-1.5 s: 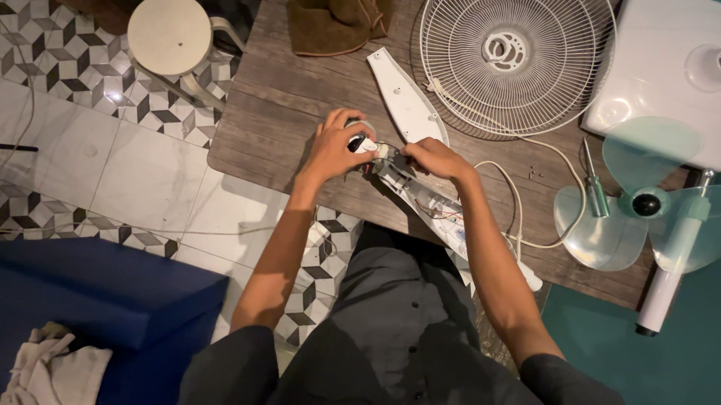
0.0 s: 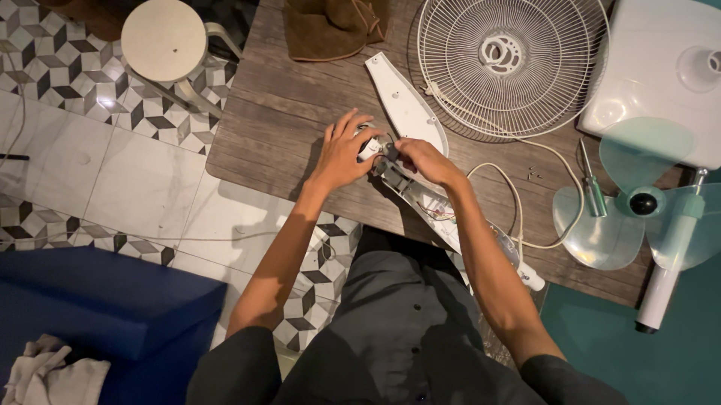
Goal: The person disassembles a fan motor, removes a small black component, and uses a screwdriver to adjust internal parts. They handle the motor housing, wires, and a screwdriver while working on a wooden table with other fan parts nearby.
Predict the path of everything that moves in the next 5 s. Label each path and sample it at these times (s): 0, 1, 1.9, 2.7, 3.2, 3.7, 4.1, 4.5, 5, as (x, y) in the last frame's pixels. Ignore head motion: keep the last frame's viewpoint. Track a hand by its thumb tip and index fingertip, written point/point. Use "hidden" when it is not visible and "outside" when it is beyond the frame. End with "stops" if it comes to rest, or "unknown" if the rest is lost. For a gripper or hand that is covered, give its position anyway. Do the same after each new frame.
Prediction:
small black capacitor: (390, 150) (383, 147) (386, 147) (386, 154) (380, 144) (377, 145) (377, 139) (379, 133) (381, 133)
left hand: (379, 157)/(383, 135) (379, 163)/(383, 140) (383, 163)/(379, 146) (371, 154)/(386, 139) (374, 154)/(381, 136) (368, 162)/(377, 139) (372, 148)/(381, 131) (369, 142)/(379, 125) (377, 151)/(385, 126)
right hand: (400, 143)/(403, 160) (392, 140)/(399, 150) (393, 144)/(385, 137) (394, 149)/(393, 150) (386, 134)/(395, 152) (391, 138)/(391, 152) (389, 148)/(387, 143) (385, 146)/(388, 137) (387, 146)/(388, 143)

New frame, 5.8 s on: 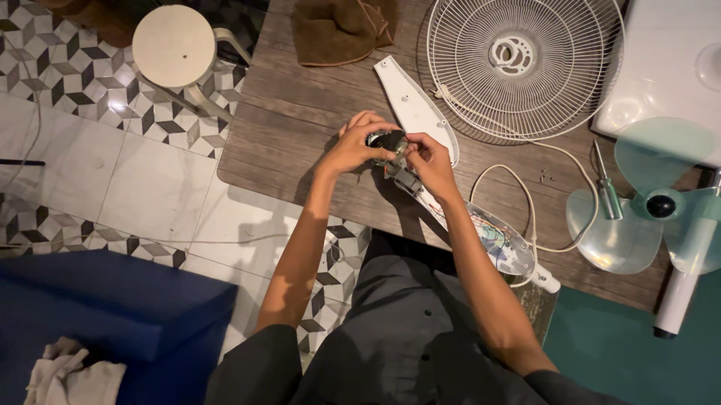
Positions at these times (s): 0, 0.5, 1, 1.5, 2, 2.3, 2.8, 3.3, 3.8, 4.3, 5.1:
left hand: (394, 164)/(396, 134) (393, 163)/(395, 133) (388, 161)/(396, 133) (385, 161)/(393, 134) (388, 164)/(395, 138) (390, 166)/(394, 143) (392, 146)/(396, 135) (395, 144)/(396, 142) stops
right hand: (407, 153)/(403, 142) (400, 150)/(400, 146) (401, 149)/(400, 145) (409, 153)/(405, 151) (399, 155)/(397, 154) (398, 156)/(397, 154) (398, 155)/(395, 155) (397, 153)/(396, 151) stops

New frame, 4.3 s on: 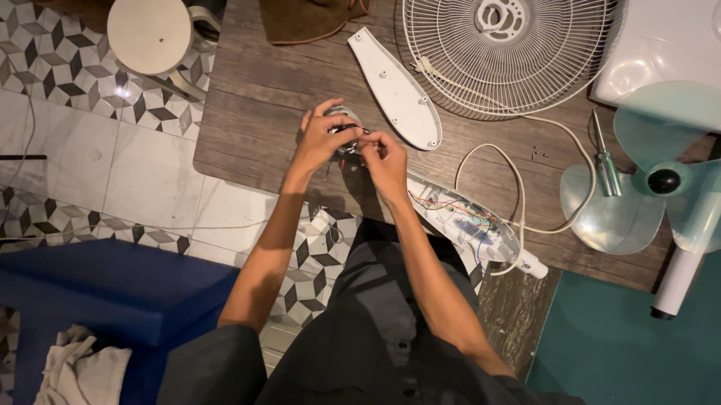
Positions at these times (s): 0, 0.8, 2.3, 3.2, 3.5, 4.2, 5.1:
right hand: (364, 145)/(360, 140) (365, 140)/(362, 137) (383, 149)/(372, 141) (377, 151)/(377, 145) (377, 149)/(380, 143) (372, 140)/(374, 135) (364, 130)/(372, 130)

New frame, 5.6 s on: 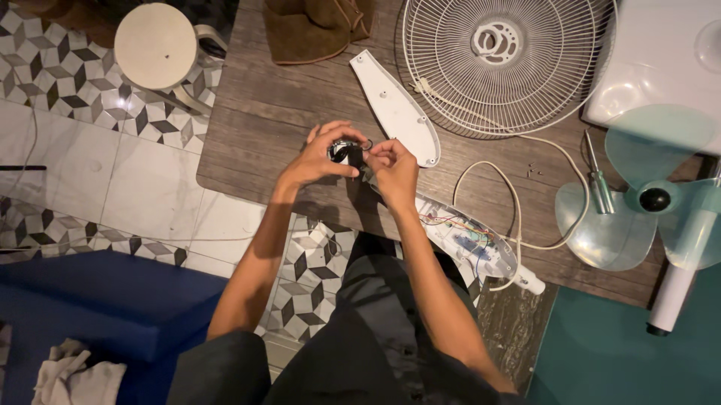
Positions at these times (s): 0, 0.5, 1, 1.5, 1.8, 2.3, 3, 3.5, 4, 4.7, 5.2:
metal fan motor: (342, 151) (343, 148) (344, 147) (346, 145) (358, 139) (358, 139) (351, 140) stops
small black capacitor: (355, 155) (357, 151) (358, 148) (364, 145) (377, 133) (376, 132) (384, 130) (387, 127) (384, 126) (372, 119) (368, 123)
left hand: (357, 179)/(362, 145) (357, 172)/(360, 139) (355, 169)/(362, 137) (360, 163)/(365, 134) (373, 150)/(374, 125) (374, 149)/(376, 124) (361, 122)/(375, 110) (368, 130)/(380, 116) (368, 131)/(379, 116) (383, 124)/(382, 116) (384, 126)/(379, 119)
right hand: (366, 156)/(372, 153) (369, 155)/(376, 153) (370, 152)/(376, 150) (375, 149)/(381, 145) (387, 138)/(390, 132) (385, 145)/(384, 119) (389, 144)/(388, 118) (389, 136)/(392, 115) (388, 133)/(386, 113) (387, 127)/(382, 112) (387, 133)/(381, 116)

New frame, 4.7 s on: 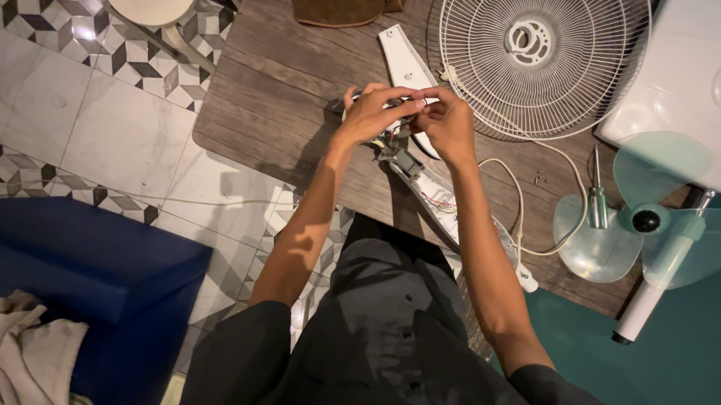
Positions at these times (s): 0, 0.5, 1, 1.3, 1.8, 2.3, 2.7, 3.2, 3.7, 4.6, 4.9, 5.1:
metal fan motor: (376, 120) (376, 120) (378, 119) (382, 119) (401, 124) (398, 124) (404, 125) (392, 116) (388, 116) stops
small black capacitor: (403, 104) (398, 106) (397, 106) (399, 106) (406, 109) (399, 108) (405, 109) (396, 98) stops
green-handled screwdriver: (597, 191) (597, 191) (597, 191) (597, 191) (597, 191) (612, 197) (605, 193) (636, 194) (515, 141) (473, 121) stops
left hand: (417, 110)/(412, 101) (415, 113)/(408, 104) (412, 114)/(407, 107) (412, 115)/(405, 106) (420, 117)/(415, 107) (410, 116)/(408, 110) (416, 116)/(419, 114) (412, 105)/(406, 99) stops
right hand: (418, 115)/(415, 98) (416, 121)/(412, 101) (417, 122)/(416, 101) (428, 129)/(428, 112) (551, 211)/(552, 205) (605, 231)/(628, 228) (597, 223)/(617, 216) (650, 223)/(651, 226) (565, 150)/(561, 140) (517, 127)/(521, 117) (513, 126)/(519, 117) (508, 122)/(518, 115)

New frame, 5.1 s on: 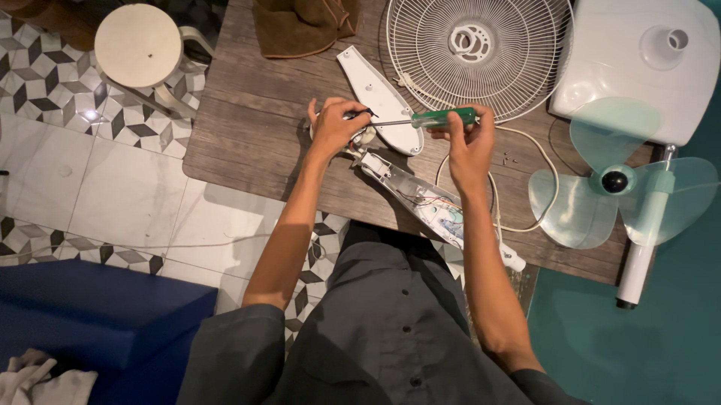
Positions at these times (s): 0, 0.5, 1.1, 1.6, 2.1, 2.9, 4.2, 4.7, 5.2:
left hand: (369, 118)/(365, 114) (369, 117)/(364, 113) (370, 118)/(364, 114) (372, 118)/(366, 114) (364, 138)/(366, 114) (365, 144)/(366, 115) (368, 135)/(367, 113) (369, 139)/(367, 112) (366, 132)/(370, 110)
right hand: (452, 113)/(460, 107) (441, 117)/(450, 107) (436, 117)/(446, 102) (437, 116)/(451, 117) (438, 111)/(440, 108) (439, 128)/(449, 111) (443, 116)/(459, 110) stops

